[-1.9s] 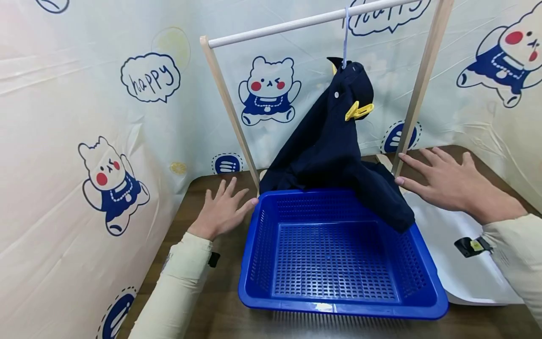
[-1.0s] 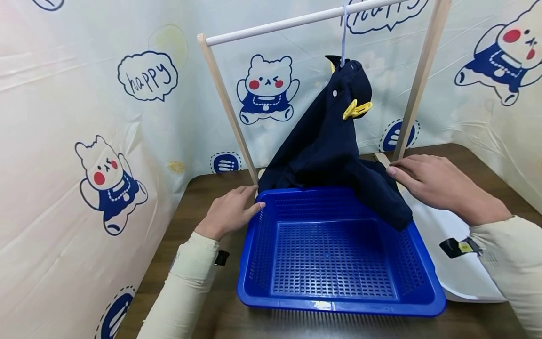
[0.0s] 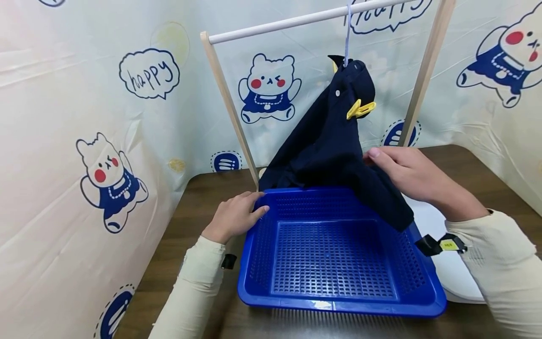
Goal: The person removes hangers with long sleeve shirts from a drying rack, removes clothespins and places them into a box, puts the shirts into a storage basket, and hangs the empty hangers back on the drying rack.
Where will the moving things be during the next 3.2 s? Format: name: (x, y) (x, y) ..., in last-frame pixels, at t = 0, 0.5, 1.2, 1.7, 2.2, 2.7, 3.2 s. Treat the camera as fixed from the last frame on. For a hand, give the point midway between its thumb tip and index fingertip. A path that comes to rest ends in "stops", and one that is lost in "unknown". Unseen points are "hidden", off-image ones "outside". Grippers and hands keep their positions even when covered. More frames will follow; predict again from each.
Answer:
navy long sleeve shirt: (331, 144) (331, 144) (328, 144) (328, 144) (329, 141) (332, 135) (344, 131)
light blue hanger: (346, 57) (346, 57) (345, 58) (345, 58) (342, 52) (341, 36) (352, 30)
yellow clothespin: (360, 109) (360, 109) (360, 110) (358, 109) (361, 103) (370, 95) (390, 96)
yellow clothespin: (335, 67) (335, 67) (334, 66) (333, 66) (327, 58) (319, 42) (323, 38)
right hand: (361, 157) (350, 151) (351, 141) (348, 140) (350, 138) (360, 135) (381, 142)

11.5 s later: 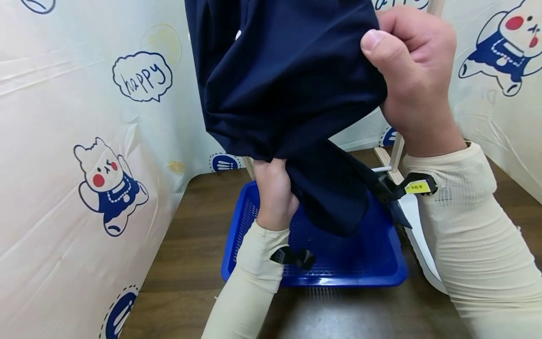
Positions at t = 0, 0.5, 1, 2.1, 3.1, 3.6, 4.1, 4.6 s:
navy long sleeve shirt: (288, 85) (287, 83) (270, 82) (273, 113) (295, 138) (303, 141) (316, 151) (324, 158)
light blue hanger: hidden hidden hidden hidden (269, 14) (286, 20) (304, 35) (310, 45)
yellow clothespin: hidden outside outside (344, 32) (366, 53) (378, 63) (396, 70) (412, 73)
yellow clothespin: hidden hidden hidden (169, 10) (191, 54) (203, 64) (226, 77) (222, 96)
left hand: (274, 134) (268, 125) (231, 115) (265, 157) (275, 193) (256, 221) (253, 218) (235, 215)

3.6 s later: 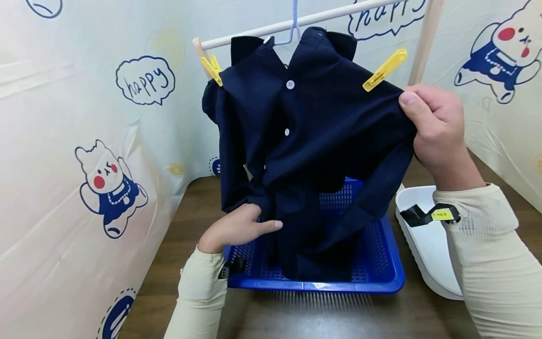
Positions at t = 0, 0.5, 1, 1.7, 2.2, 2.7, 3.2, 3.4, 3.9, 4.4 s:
navy long sleeve shirt: (309, 146) (323, 156) (329, 163) (333, 162) (331, 167) (331, 165) (328, 168) (328, 169) (332, 171) (335, 175)
light blue hanger: (295, 28) (312, 43) (317, 53) (321, 54) (309, 61) (299, 71) (290, 79) (291, 80) (296, 84) (298, 96)
yellow clothespin: (384, 71) (402, 78) (417, 80) (418, 81) (407, 87) (393, 90) (382, 97) (382, 98) (388, 103) (392, 111)
yellow clothespin: (212, 70) (233, 82) (228, 101) (237, 99) (231, 109) (228, 117) (224, 126) (225, 127) (225, 128) (225, 134)
blue plastic basket: (313, 239) (313, 239) (313, 239) (316, 239) (327, 234) (340, 227) stops
left hand: (261, 227) (257, 224) (238, 220) (238, 226) (248, 221) (257, 213) (259, 204) (257, 190) (249, 144) (255, 134)
right hand: (392, 102) (408, 106) (427, 108) (429, 107) (419, 110) (406, 111) (397, 117) (397, 119) (401, 123) (403, 128)

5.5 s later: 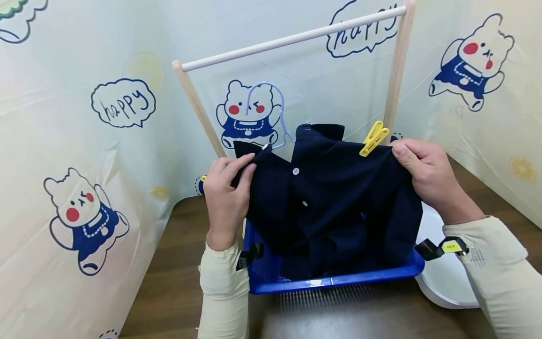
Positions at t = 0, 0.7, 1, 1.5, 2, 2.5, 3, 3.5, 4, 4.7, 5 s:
light blue hanger: (285, 132) (284, 139) (282, 140) (281, 142) (281, 141) (284, 143) (285, 143) (286, 143) stops
yellow clothespin: (373, 138) (365, 144) (363, 144) (359, 145) (357, 148) stops
yellow clothespin: (203, 179) (209, 185) stops
left hand: (246, 159) (248, 166) (247, 168) (246, 169) (246, 169) (247, 169) stops
right hand: (384, 153) (376, 155) (371, 151) (359, 141) stops

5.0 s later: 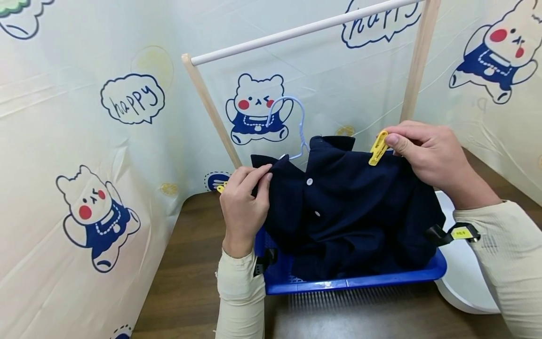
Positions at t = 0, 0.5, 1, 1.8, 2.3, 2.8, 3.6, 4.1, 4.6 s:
yellow clothespin: (379, 148) (379, 146) (382, 143) (385, 140) (384, 136) (385, 137) (391, 137) (399, 137) (409, 141)
right hand: (377, 136) (379, 136) (383, 133) (387, 129) (385, 129) (385, 129) (394, 129) (402, 127) (408, 131)

